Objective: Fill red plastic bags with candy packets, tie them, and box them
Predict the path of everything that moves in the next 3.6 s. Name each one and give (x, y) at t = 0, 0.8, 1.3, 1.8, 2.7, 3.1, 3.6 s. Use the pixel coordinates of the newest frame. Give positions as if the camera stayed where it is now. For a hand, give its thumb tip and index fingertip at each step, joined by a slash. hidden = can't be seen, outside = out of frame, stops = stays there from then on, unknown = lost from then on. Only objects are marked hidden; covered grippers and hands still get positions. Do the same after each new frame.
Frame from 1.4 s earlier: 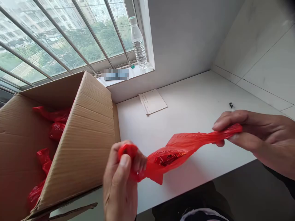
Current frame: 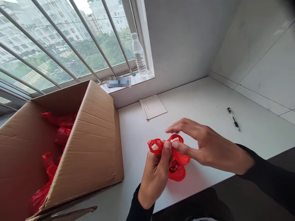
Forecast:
red plastic bag of candy: (175, 163) (179, 168) (176, 164) (176, 161) (171, 159) (175, 167) (171, 162)
left hand: (170, 143)/(174, 161) (162, 157)/(171, 147) (155, 171)/(159, 156) (155, 169)/(165, 180) (154, 163)/(157, 157) (162, 159)/(156, 147) (156, 155)/(152, 145)
right hand: (175, 145)/(168, 139) (168, 150)/(166, 154) (180, 136)/(181, 139) (179, 132)/(180, 133) (172, 135)/(172, 142) (168, 149)/(162, 145) (171, 145)/(169, 146)

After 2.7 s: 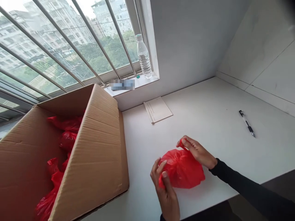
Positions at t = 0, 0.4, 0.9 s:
red plastic bag of candy: (182, 169) (186, 177) (180, 170)
left hand: (163, 172)/(165, 164) (170, 166)/(164, 153) (164, 162)/(159, 150)
right hand: (183, 141)/(182, 149) (177, 156)/(170, 151) (180, 152)/(178, 153)

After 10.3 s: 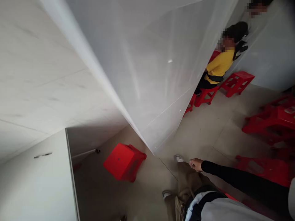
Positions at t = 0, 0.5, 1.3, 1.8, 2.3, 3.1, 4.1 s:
red plastic bag of candy: hidden (181, 71) (181, 71) (182, 72) (191, 75) (224, 114) outside
right hand: (189, 168)/(188, 166) (213, 124)/(213, 125) (198, 74)/(199, 75) (180, 67)/(179, 68) (188, 71)/(187, 74) (222, 109)/(216, 114) outside

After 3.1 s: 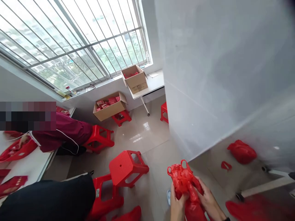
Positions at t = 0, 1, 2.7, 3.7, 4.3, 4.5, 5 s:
red plastic bag of candy: (187, 190) (139, 95) (154, 84) (153, 80) stops
left hand: (187, 190)/(183, 179) (135, 88)/(136, 91) (147, 80)/(146, 83) (151, 78)/(150, 77) (151, 80)/(149, 79) (151, 81)/(149, 79) (152, 78)/(151, 77)
right hand: (191, 184)/(189, 177) (137, 88)/(139, 90) (158, 77)/(159, 75) (155, 79)/(154, 77) (157, 75)/(156, 75) (154, 76)/(153, 74) (153, 74)/(152, 75)

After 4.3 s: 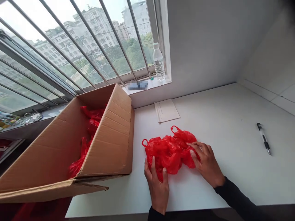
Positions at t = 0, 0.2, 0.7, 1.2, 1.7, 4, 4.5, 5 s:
red plastic bag of candy: (171, 155) (170, 156) (166, 158) (161, 163) (163, 166) (157, 174) (159, 175) (162, 173)
small red plastic bag with loop handle: (153, 150) (153, 149) (148, 146) stops
left hand: (161, 169)/(154, 157) (161, 166)/(156, 154) (165, 168)/(164, 159) (158, 175)/(161, 175) (158, 175)/(160, 172) (134, 181)/(142, 177) (128, 175)/(134, 170) (137, 180)/(135, 170)
right hand: (191, 152)/(187, 145) (178, 155)/(175, 143) (176, 151)/(171, 148) (170, 167)/(169, 167) (177, 169)/(177, 169) unknown

